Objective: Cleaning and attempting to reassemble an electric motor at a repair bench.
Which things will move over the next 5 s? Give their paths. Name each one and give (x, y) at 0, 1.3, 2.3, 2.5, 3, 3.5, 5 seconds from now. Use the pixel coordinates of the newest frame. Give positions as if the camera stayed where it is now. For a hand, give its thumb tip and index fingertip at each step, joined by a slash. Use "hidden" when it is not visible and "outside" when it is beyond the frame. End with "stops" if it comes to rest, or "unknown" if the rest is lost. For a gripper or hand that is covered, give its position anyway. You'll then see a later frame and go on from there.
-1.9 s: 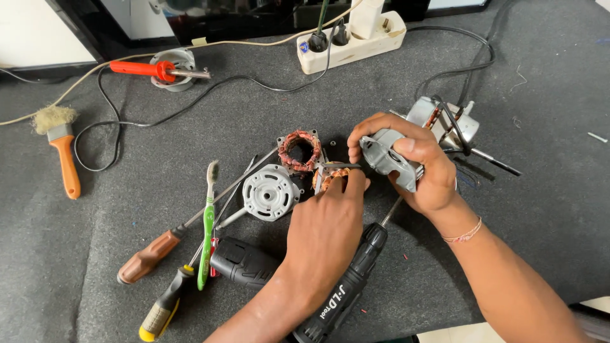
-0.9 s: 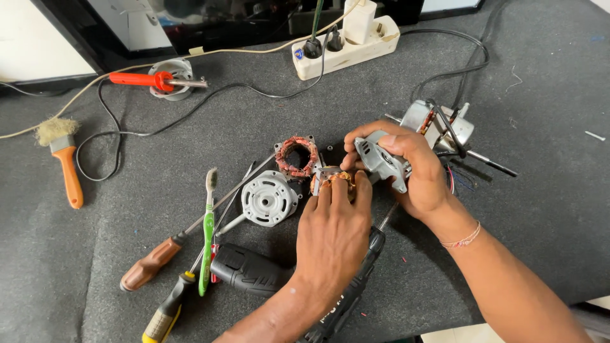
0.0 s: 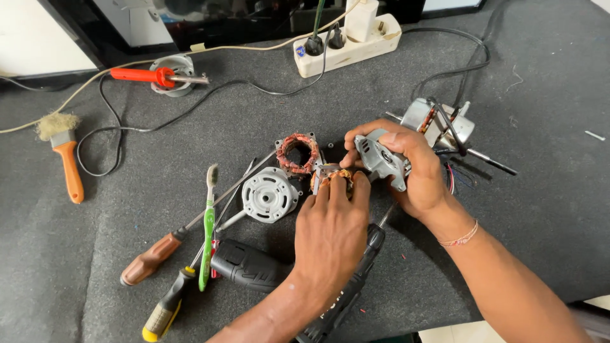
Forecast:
grey metal motor end cover: (382, 159) (383, 161) (382, 160) (389, 160) (381, 167) (385, 172) (385, 179)
left hand: (353, 199)/(352, 173) (360, 206)/(358, 177) (354, 198)/(354, 171) (356, 179)/(348, 169) (353, 180)/(342, 183) (358, 186)/(346, 189) (363, 194)/(351, 190)
right hand: (391, 142)/(352, 140) (393, 144)/(352, 141) (394, 143)/(351, 140) (401, 144)/(356, 137) (379, 154)/(357, 143) (396, 161)/(376, 155) (391, 167)/(369, 168)

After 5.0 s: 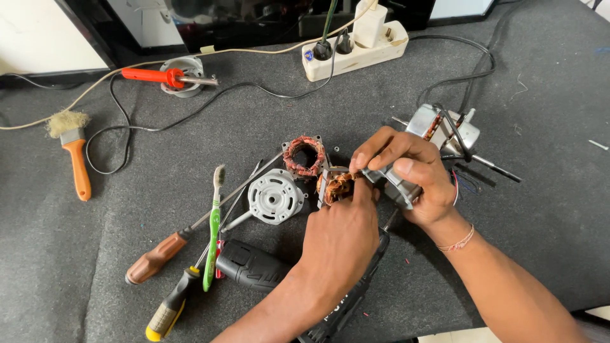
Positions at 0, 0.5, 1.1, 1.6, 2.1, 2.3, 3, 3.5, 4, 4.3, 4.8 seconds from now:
grey metal motor end cover: (393, 183) (395, 185) (407, 186) (402, 182) (403, 180) (403, 182) stops
left hand: (369, 198)/(357, 193) (369, 203)/(361, 193) (370, 199)/(356, 191) (374, 199)/(359, 193) (378, 203)/(366, 204) (375, 203)/(365, 199) (377, 205)/(364, 204) (377, 203)/(365, 204) (385, 209)/(372, 213) (382, 209)/(369, 210) (376, 202)/(362, 196)
right hand: (399, 171)/(378, 171) (399, 175)/(375, 177) (414, 166)/(384, 175) (414, 163)/(384, 170) (421, 158)/(387, 166) (418, 160)/(386, 169) (420, 162)/(387, 169) (422, 162)/(388, 168) (419, 166)/(386, 173) stops

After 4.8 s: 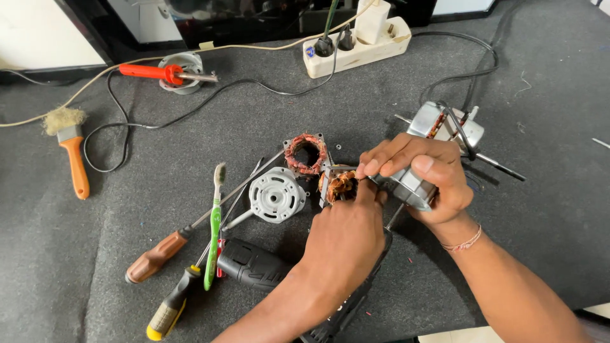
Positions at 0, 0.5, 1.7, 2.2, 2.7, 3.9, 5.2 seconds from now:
right hand: (421, 166)/(384, 176) (418, 168)/(384, 174) (416, 167)/(383, 176) (419, 167)/(383, 176) (417, 168)/(383, 176) (406, 162)/(372, 172) (407, 162)/(373, 172)

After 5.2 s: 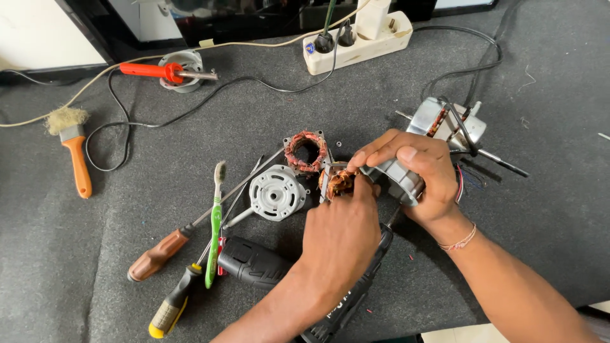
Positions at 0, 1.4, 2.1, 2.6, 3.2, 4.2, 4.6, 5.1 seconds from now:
grey metal motor end cover: (396, 179) (393, 183) (395, 184) (396, 186) (410, 174) (412, 192) (406, 188) (407, 170)
left hand: (371, 193)/(357, 192) (371, 201)/(361, 202) (358, 194)/(345, 188) (364, 202)/(353, 201) (362, 183)/(354, 188) (384, 188)/(351, 175) (383, 186)/(351, 176) (380, 182)/(357, 185)
right hand: (406, 159)/(372, 169) (397, 168)/(368, 173) (400, 168)/(372, 175) (400, 170)/(372, 177) (433, 144)/(400, 152) (443, 168)/(401, 162) (436, 149)/(392, 137) (446, 115)/(411, 121)

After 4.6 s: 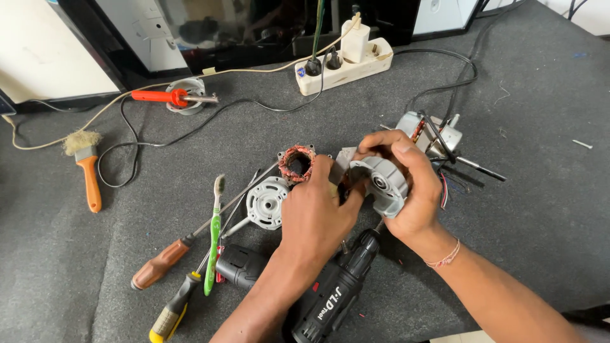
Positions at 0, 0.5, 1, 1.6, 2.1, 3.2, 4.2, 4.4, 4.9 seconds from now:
grey metal motor end cover: (380, 185) (385, 172) (359, 168) (351, 172) (369, 141) (357, 155) stops
flat metal scraper blade: (340, 167) (342, 169) (319, 154) (308, 150) (332, 157) (333, 159) (339, 161) stops
left hand: (363, 186)/(335, 179) (358, 181)/(339, 185) (333, 163)/(314, 177) (332, 158)/(312, 166) (328, 164)/(322, 168) (332, 172)/(329, 179) (331, 178)/(331, 183) (329, 172)/(328, 179) (329, 171)/(328, 179)
right hand: (402, 148)/(366, 141) (414, 122)/(385, 129) (378, 128)/(359, 141) (366, 129)/(329, 147) (398, 126)/(362, 104) (369, 142)/(341, 128) stops

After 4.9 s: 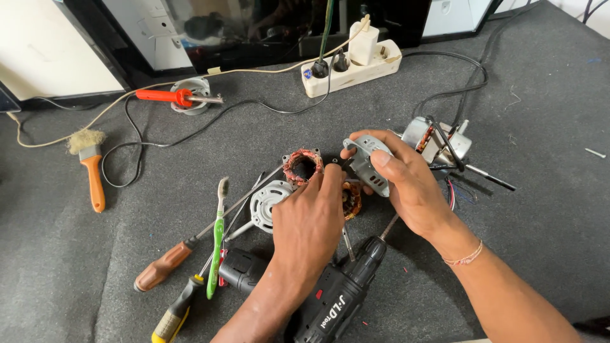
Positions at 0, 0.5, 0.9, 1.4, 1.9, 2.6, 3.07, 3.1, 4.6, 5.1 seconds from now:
grey metal motor end cover: (369, 165) (368, 164) (369, 165) (369, 164) (368, 167) (369, 170) (367, 170) (367, 170) (361, 175) (364, 170)
flat metal scraper blade: (346, 164) (345, 164) (347, 167) (350, 171) (352, 174) (353, 174) hidden hidden hidden hidden
left hand: (337, 177)/(335, 185) (335, 183)/(335, 182) (338, 184)/(341, 188) (336, 181)/(338, 187) (340, 186)/(339, 193) (339, 187)/(340, 193) (336, 187)/(339, 177) stops
right hand: (375, 152)/(351, 133) (375, 150)/(348, 134) (372, 152)/(350, 133) (374, 155)/(349, 134) (370, 159)/(344, 140) (366, 163)/(341, 143) (367, 163)/(341, 142) (366, 162)/(341, 142) (359, 163)/(337, 145) (365, 163)/(340, 143)

